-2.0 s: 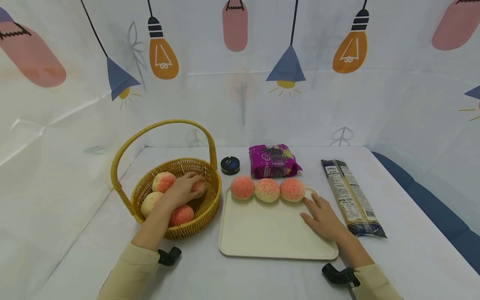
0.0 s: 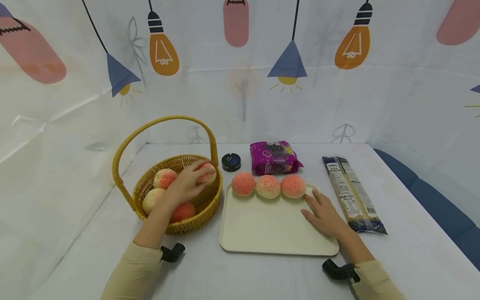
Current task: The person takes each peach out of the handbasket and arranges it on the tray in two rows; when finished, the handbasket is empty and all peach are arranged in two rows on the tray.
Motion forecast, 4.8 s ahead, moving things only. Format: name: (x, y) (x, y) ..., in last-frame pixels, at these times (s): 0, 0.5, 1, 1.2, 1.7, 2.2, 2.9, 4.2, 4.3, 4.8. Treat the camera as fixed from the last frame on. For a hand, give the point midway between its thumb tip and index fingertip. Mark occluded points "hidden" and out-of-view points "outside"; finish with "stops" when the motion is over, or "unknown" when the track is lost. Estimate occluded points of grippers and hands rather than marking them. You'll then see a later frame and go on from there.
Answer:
pink and cream peach: (205, 173) (215, 168) (234, 167) (244, 168) (263, 175) (281, 183) (304, 202) (322, 224) stops
left hand: (211, 179) (222, 175) (240, 175) (249, 176) (271, 184) (289, 192) (314, 215) (330, 237) stops
right hand: (307, 205) (306, 205) (307, 205) (307, 205) (309, 205) (313, 204) (317, 204) (320, 202) stops

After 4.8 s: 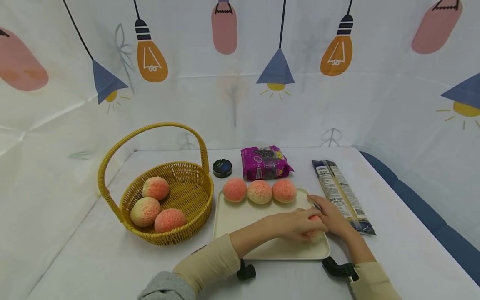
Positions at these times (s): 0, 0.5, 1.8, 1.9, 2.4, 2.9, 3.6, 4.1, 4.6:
left hand: (321, 238) (325, 237) (279, 206) (275, 203) (245, 186) (220, 181) (186, 178) (172, 180) (167, 186)

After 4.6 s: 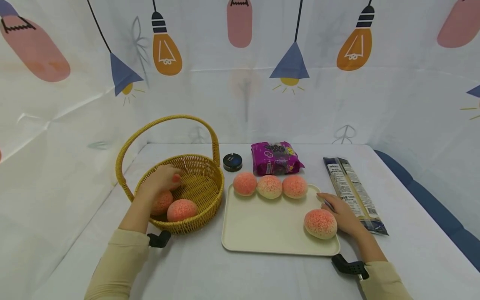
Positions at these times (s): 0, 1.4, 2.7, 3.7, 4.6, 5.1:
pink and cream peach: (169, 180) (171, 178) (199, 173) (228, 176) (258, 186) (269, 194)
left hand: (179, 179) (178, 182) (208, 174) (237, 181) (268, 192) (279, 200)

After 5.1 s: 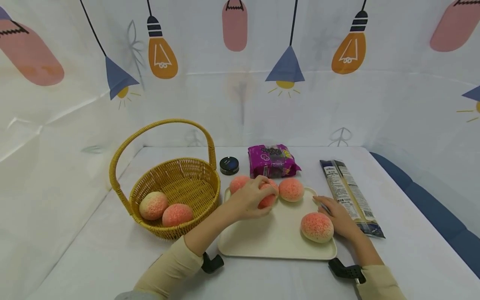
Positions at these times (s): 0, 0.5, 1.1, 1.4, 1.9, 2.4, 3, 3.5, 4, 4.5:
pink and cream peach: (265, 197) (277, 208) (287, 215) stops
left hand: (275, 203) (289, 215) (300, 222) (302, 224) (304, 220) (286, 215) (268, 208) (257, 204) (246, 201) (234, 194)

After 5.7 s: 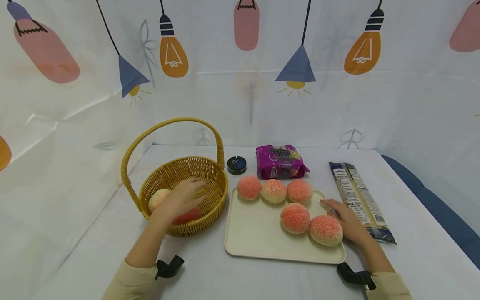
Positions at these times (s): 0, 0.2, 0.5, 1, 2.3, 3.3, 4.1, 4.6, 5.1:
pink and cream peach: (186, 214) (186, 214) (186, 214) (187, 211) (191, 205) (199, 190) (214, 187) (225, 188) (240, 191)
left hand: (207, 197) (202, 201) (199, 206) (195, 216) (199, 209) (207, 190) (223, 187) (235, 188) (248, 193)

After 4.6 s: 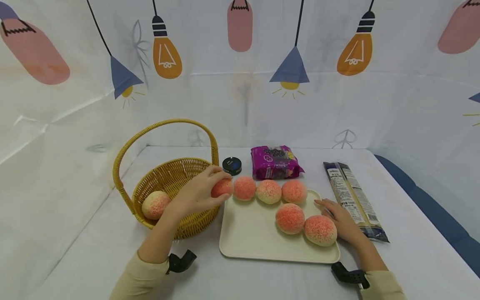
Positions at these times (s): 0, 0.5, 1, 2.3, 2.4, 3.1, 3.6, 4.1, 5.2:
pink and cream peach: (220, 189) (234, 192) (248, 200) (264, 214) stops
left hand: (230, 189) (243, 194) (258, 203) (276, 216) (276, 216) (275, 220) (274, 219) (271, 217) (243, 193)

